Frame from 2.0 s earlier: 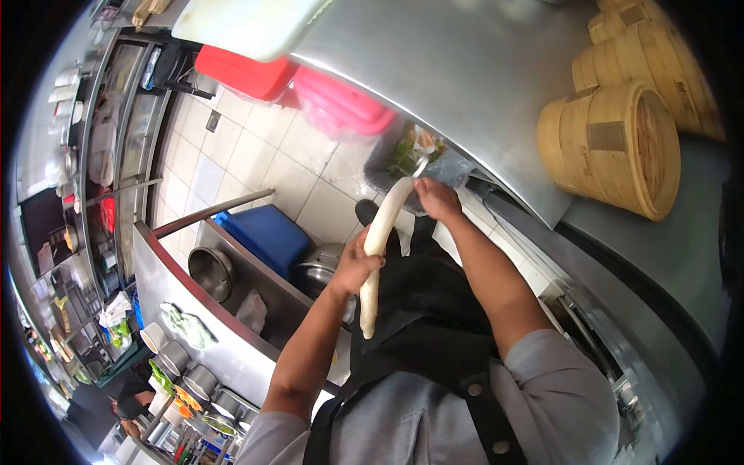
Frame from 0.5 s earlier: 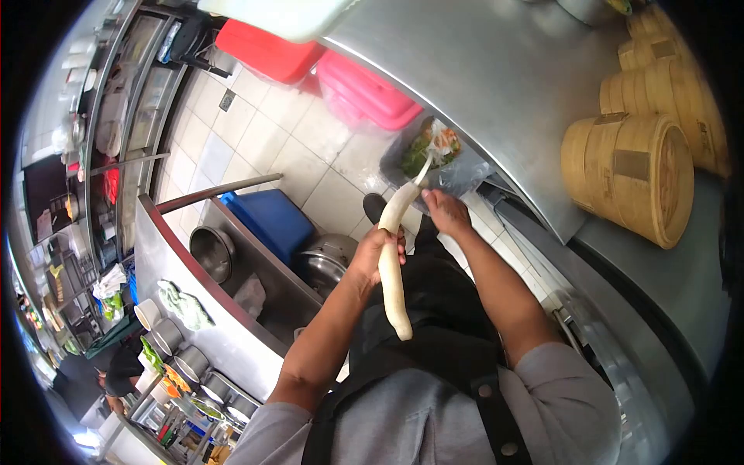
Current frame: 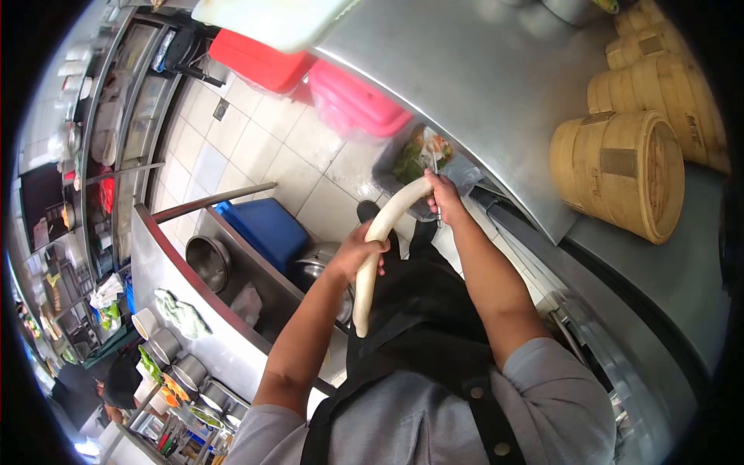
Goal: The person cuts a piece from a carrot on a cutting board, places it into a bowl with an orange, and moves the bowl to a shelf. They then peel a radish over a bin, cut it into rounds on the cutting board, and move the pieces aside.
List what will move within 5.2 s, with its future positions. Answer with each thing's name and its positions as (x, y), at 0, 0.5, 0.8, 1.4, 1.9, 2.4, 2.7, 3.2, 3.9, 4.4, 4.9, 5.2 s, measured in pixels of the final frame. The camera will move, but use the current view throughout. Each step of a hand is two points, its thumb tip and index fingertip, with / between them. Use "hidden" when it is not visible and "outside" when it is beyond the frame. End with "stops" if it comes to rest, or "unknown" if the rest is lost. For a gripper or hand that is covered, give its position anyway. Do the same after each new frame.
long white radish: (374, 238) (385, 237) (384, 241) (386, 227) (376, 241) (370, 241) (370, 230) (369, 235) (370, 229) (372, 232) (378, 238) (366, 234)
metal vegetable peeler: (436, 177) (391, 215) (408, 195) (400, 209) (437, 177) (434, 176) (412, 177) (441, 189) (450, 208) (451, 210) (412, 204) (417, 203)
left hand: (388, 245)/(390, 225) (386, 215)/(394, 220) (385, 218)/(396, 231) (384, 205)/(397, 219) (376, 228)/(386, 243) (385, 211)/(389, 221) (391, 206)/(391, 212) (387, 216)/(387, 218) (381, 237)/(378, 231) (381, 242)/(381, 235) (394, 237)/(386, 240) (386, 233)/(380, 236)
right hand: (427, 166)/(424, 179) (402, 214)/(409, 219) (414, 192)/(419, 200) (410, 210)/(416, 215) (435, 173)/(442, 183) (418, 166)/(417, 173) (421, 181)/(427, 185) (434, 184)/(438, 190) (450, 206)/(453, 221) (448, 213)/(454, 216) (424, 205)/(431, 205) (423, 199)/(431, 204)

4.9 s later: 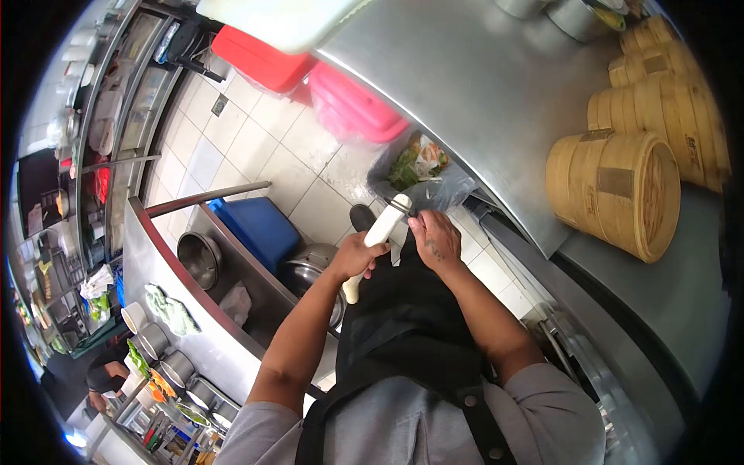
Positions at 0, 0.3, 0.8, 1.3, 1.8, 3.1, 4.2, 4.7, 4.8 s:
long white radish: (370, 244) (358, 239) (378, 235) (377, 240) (353, 219) (355, 275) (379, 263) (383, 255) (388, 257)
metal vegetable peeler: (406, 212) (411, 211) (415, 207) (437, 202) (426, 221) (360, 266) (399, 235) (413, 190) (428, 186)
left hand: (386, 244)/(378, 247) (378, 240)/(372, 242) (389, 241)/(377, 234) (386, 244)/(373, 232) (368, 223)/(355, 223) (366, 292)/(368, 263) (392, 270)/(391, 251) (392, 269)/(396, 238) (396, 276)/(399, 246)
right hand: (418, 213)/(425, 214) (417, 208)/(425, 213) (423, 209)/(431, 213) (440, 204)/(446, 212) (417, 222)/(424, 233) (372, 263)/(392, 262) (408, 237)/(421, 242) (416, 190)/(422, 200) (426, 179)/(431, 190)

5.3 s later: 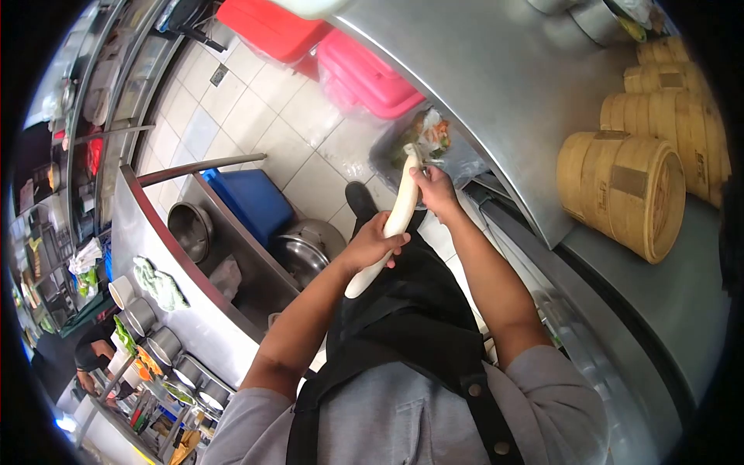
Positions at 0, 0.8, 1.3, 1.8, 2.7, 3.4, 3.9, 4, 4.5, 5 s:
long white radish: (395, 226) (383, 229) (393, 227) (356, 253) (356, 238) (378, 235) (378, 235) (380, 235) (370, 229) (375, 223)
metal vegetable peeler: (423, 169) (429, 165) (422, 179) (437, 155) (430, 192) (411, 176) (385, 222) (394, 208) (438, 174) (390, 189)
left hand: (405, 239)/(403, 224) (396, 242)/(395, 218) (406, 234)/(413, 196) (370, 253)/(372, 220) (371, 240)/(365, 210) (393, 242)/(394, 210) (391, 234)/(393, 206) (390, 237)/(394, 210) (379, 240)/(386, 217) (387, 211)/(388, 188)
right hand: (412, 166)/(416, 175) (429, 166)/(436, 178) (426, 178)/(431, 189) (432, 174)/(436, 175) (431, 194)/(433, 191) (413, 180)/(419, 185) (396, 222)/(404, 223) (405, 210)/(413, 214) (428, 150)/(420, 158) (402, 184)/(410, 194)

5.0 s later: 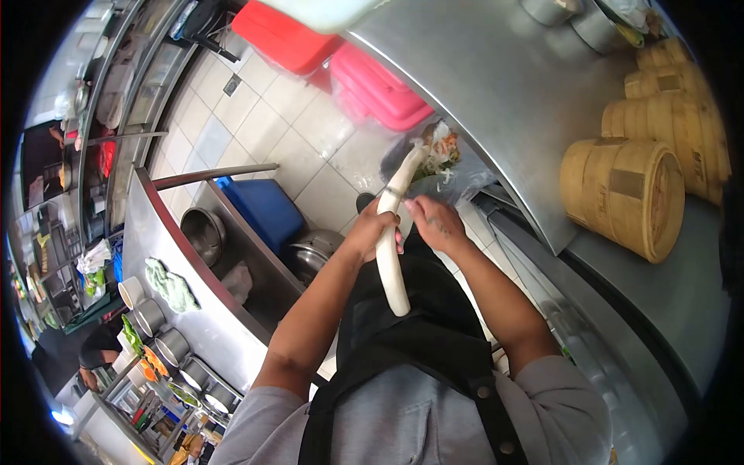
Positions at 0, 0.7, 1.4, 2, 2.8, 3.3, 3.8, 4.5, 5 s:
long white radish: (386, 230) (387, 223) (367, 222) (386, 233) (383, 235) (392, 229) (388, 234) (401, 227) (406, 217)
metal vegetable peeler: (401, 198) (417, 187) (452, 200) (393, 216) (449, 183) (409, 202) (450, 166) (442, 176) (420, 205)
left hand: (397, 219)/(399, 197) (396, 233)/(397, 202) (374, 210)/(378, 208) (389, 220)/(398, 219) (385, 224)/(397, 230) (391, 213)/(411, 214) (388, 223)/(413, 221) (402, 227)/(414, 217) (406, 225)/(422, 209)
right hand: (412, 194)/(420, 203) (429, 183)/(435, 196) (448, 206)/(451, 218) (403, 218)/(410, 225) (451, 181)/(451, 189) (418, 203)/(422, 209) (444, 162)/(442, 176) (445, 177)/(449, 184) (431, 208)/(436, 214)

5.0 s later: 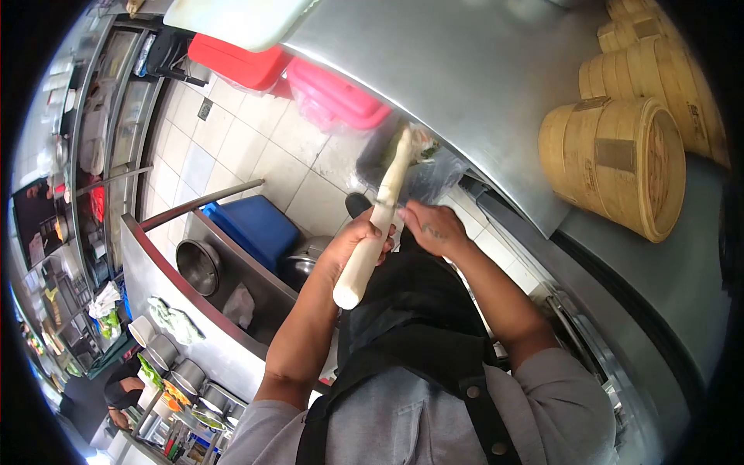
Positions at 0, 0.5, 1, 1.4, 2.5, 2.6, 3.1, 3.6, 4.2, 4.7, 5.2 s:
long white radish: (378, 223) (383, 242) (386, 233) (387, 241) (387, 249) (388, 246) (379, 233) (387, 244) (376, 228) (382, 241) (383, 239)
metal vegetable peeler: (393, 206) (417, 162) (398, 194) (409, 183) (430, 173) (427, 199) (390, 218) (421, 167) (379, 218) (411, 163) (412, 168)
left hand: (377, 232)/(395, 211) (374, 251)/(396, 231) (385, 235)/(399, 211) (382, 252)/(404, 217) (380, 263)/(397, 236) (379, 257)/(399, 235) (392, 243)/(389, 227) (391, 265)/(389, 245) (388, 234)/(390, 220) (390, 253)/(392, 229) (385, 259)/(391, 227)
right hand: (404, 208)/(412, 212) (413, 158)/(420, 166) (401, 192)/(407, 191) (413, 182)/(423, 189) (419, 162)/(425, 171) (407, 166)/(408, 175) (397, 216)/(410, 217) (418, 162)/(426, 169) (393, 219)/(404, 216) (411, 162)/(421, 171) (415, 167)/(424, 173)

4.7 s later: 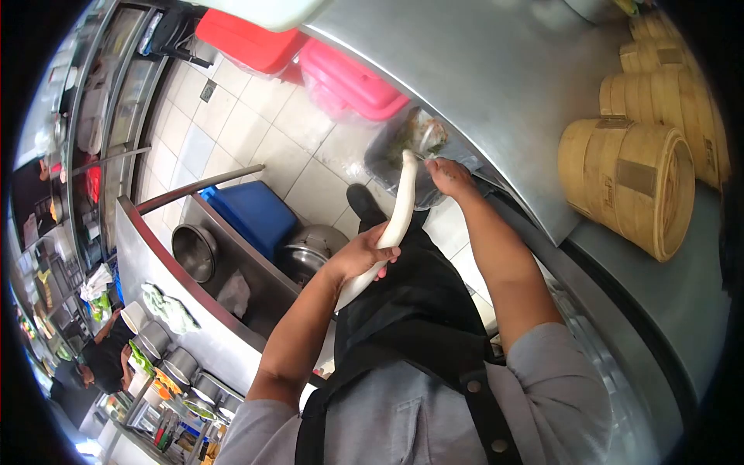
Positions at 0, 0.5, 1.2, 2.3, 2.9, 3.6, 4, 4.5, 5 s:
long white radish: (392, 237) (393, 235) (383, 234) (375, 214) (387, 201) (394, 202) (397, 191) (371, 217) (358, 215)
metal vegetable peeler: (423, 159) (424, 164) (420, 190) (415, 176) (431, 168) (441, 174) (425, 166) (413, 171) (436, 176)
left hand: (401, 250)/(402, 225) (395, 256)/(402, 224) (407, 220)/(400, 217) (401, 198)/(387, 180) (418, 188)/(404, 181) (419, 172)/(405, 182) (417, 187)/(401, 184) (386, 176)/(391, 200) (369, 175)/(375, 196)
right hand: (423, 158)/(432, 168) (427, 163)/(435, 170) (404, 187)/(410, 193) (426, 174)/(435, 183) (437, 165)/(442, 176) (422, 176)/(426, 174) (436, 166)/(442, 172) (425, 171)/(430, 177) (429, 175)/(435, 177)

